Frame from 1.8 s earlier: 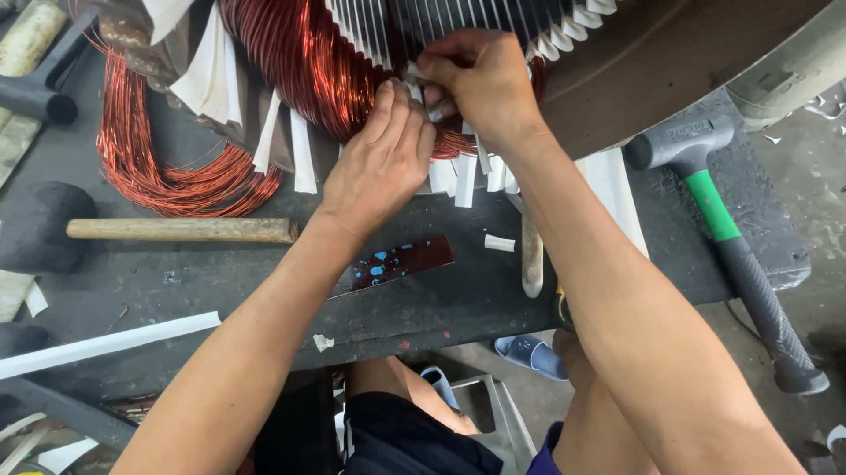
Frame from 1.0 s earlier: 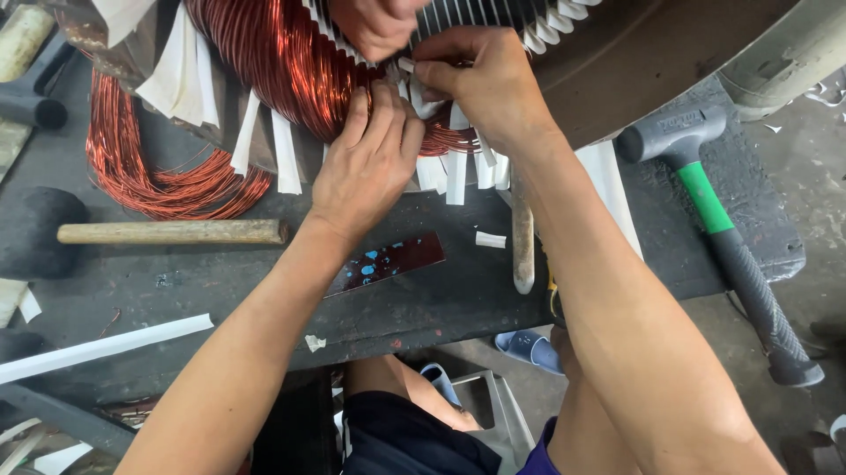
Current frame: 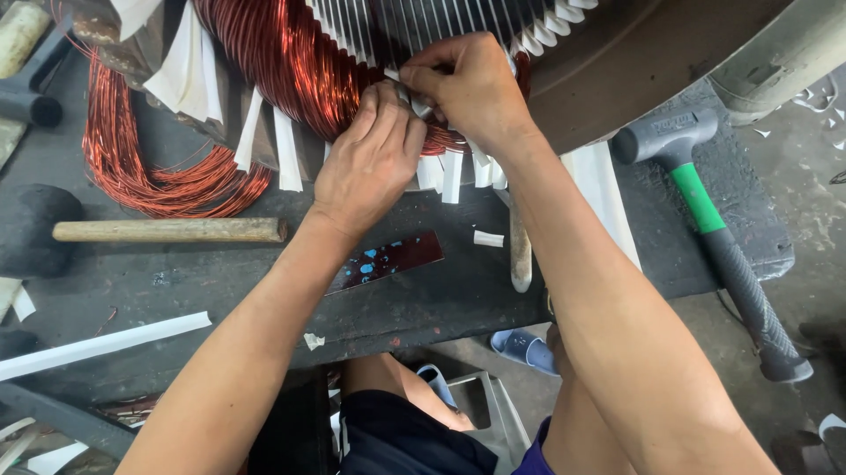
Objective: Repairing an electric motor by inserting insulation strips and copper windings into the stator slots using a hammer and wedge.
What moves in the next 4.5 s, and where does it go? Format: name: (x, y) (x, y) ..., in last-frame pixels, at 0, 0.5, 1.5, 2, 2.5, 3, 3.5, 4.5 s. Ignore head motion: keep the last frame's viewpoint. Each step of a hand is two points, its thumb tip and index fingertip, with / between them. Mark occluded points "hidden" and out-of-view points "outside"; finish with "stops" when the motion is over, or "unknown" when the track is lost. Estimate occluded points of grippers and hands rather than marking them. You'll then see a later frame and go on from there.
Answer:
white insulation paper strip: (398, 80) (392, 78) (394, 81) (397, 81) (398, 74) (386, 75) (371, 66) (370, 67)
left hand: (398, 120)/(404, 119) (396, 120)/(402, 127) (396, 121)/(401, 126) (396, 121)/(403, 126) (402, 120)/(405, 125) (398, 122)/(402, 127) (391, 134)/(399, 108) (385, 163)/(399, 138)
right hand: (399, 71)/(400, 80) (397, 76)/(395, 85) (398, 76)/(396, 85) (400, 75)/(397, 83) (403, 67)/(400, 82) (395, 72)/(394, 75) (387, 67)/(388, 70) (390, 67)/(395, 97)

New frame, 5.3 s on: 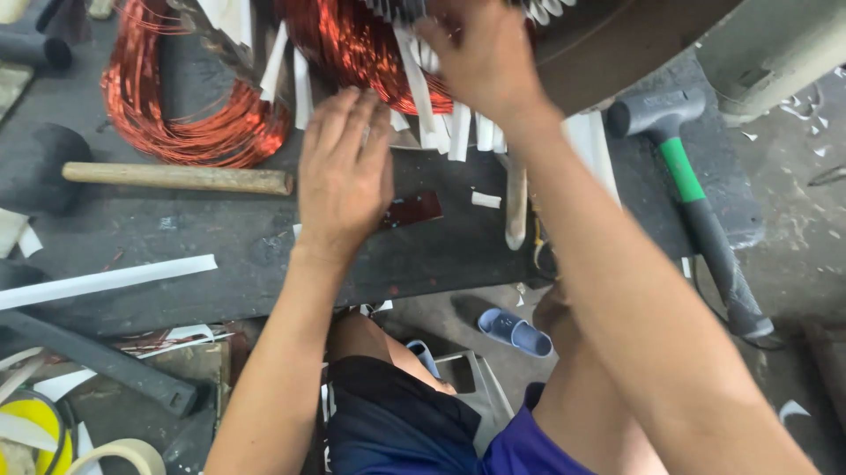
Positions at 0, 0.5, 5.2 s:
flat wooden wedge tool: (516, 195) (558, 212) hidden
white insulation paper strip: (415, 79) (414, 65) (430, 111)
left hand: (383, 134)/(384, 111) (426, 135)/(434, 107) (415, 78)/(420, 57)
right hand: (421, 21)/(432, 16) (542, 166)/(556, 131) unknown

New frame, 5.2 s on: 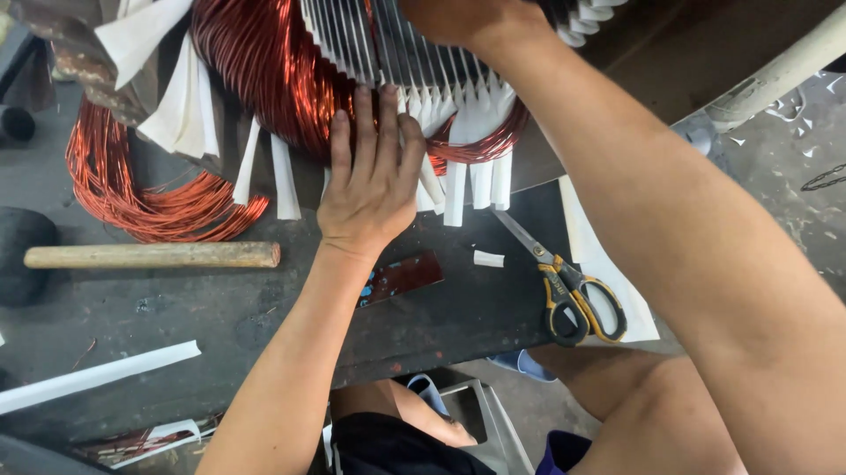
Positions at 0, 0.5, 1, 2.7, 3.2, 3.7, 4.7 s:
flat wooden wedge tool: hidden hidden hidden hidden (432, 51) (471, 24) hidden
left hand: (400, 145)/(403, 120) (404, 95)/(402, 85) (415, 91)/(387, 51) (425, 98)/(389, 68) (424, 112)/(399, 94) (397, 59)/(406, 29) (399, 82)/(397, 43)

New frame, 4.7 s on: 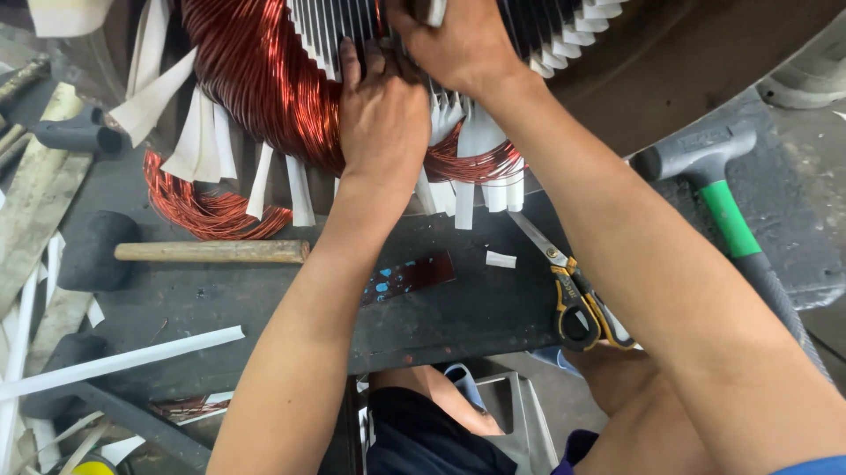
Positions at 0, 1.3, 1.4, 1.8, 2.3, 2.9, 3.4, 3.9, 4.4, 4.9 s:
flat wooden wedge tool: hidden outside outside (471, 21) (474, 46) (469, 16) (478, 30) (472, 25) (469, 28) (476, 35)
left hand: (406, 93)/(404, 55) (416, 86)/(400, 56) (408, 87)/(400, 55) (407, 102)/(406, 80) (400, 126)/(411, 95) (403, 117)/(406, 84) (435, 101)/(403, 64) (427, 100)/(399, 67) (431, 104)/(396, 68) (404, 99)/(384, 61)

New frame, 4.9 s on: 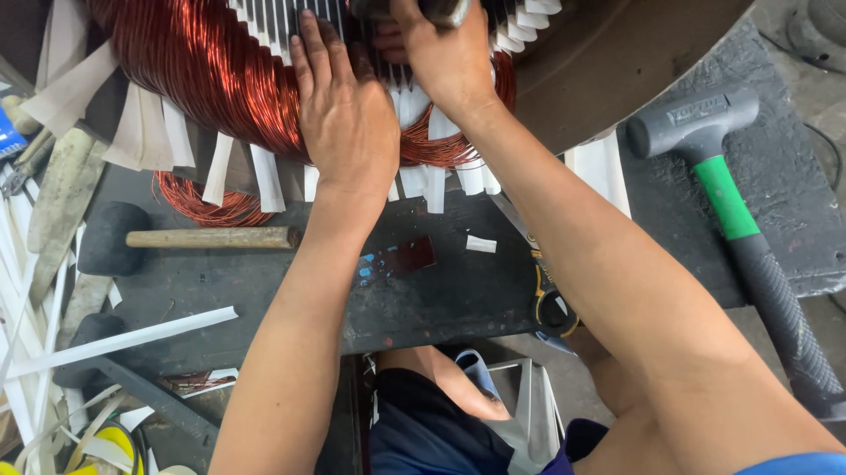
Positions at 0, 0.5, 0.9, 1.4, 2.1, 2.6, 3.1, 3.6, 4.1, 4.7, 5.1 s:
flat wooden wedge tool: (426, 8) outside (429, 9) (418, 45) outside outside (408, 19) (428, 8) (535, 159) (518, 241) (518, 241)
left hand: (370, 79)/(347, 41) (368, 77)/(341, 45) (366, 77)/(342, 30) (317, 62)/(337, 18) (350, 68)/(349, 36) (355, 65)/(349, 34) (358, 85)/(353, 58) (369, 79)/(356, 51) (357, 168)/(363, 140) (369, 124)/(365, 86) (368, 81)/(366, 47)
right hand: outside/(378, 8) outside outside/(388, 1) (406, 33)/(386, 36) outside outside (400, 11)/(389, 34) outside (462, 187)/(424, 155) (449, 172)/(430, 170) (383, 136)/(393, 134)

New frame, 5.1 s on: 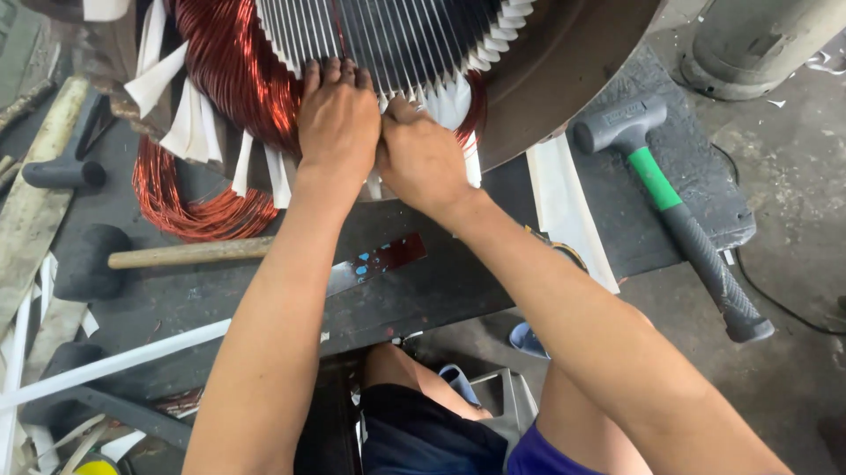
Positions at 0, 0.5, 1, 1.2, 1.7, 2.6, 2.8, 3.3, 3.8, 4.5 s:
left hand: (364, 98)/(360, 71) (376, 39)/(357, 26) (398, 32)/outside (401, 29)/(352, 14) (400, 31)/(359, 42) (340, 37)/(342, 49) (334, 55)/(336, 60) (343, 69)/(351, 32) (350, 79)/(355, 47) (352, 68)/(346, 48)
right hand: (383, 141)/(390, 140) (402, 150)/(389, 141) (395, 133)/(381, 123) (383, 140)/(378, 127) (387, 130)/(374, 118) (400, 147)/(393, 151) (390, 135)/(385, 144) (391, 155)/(382, 148) (396, 156)/(384, 147) (383, 142)/(371, 132)

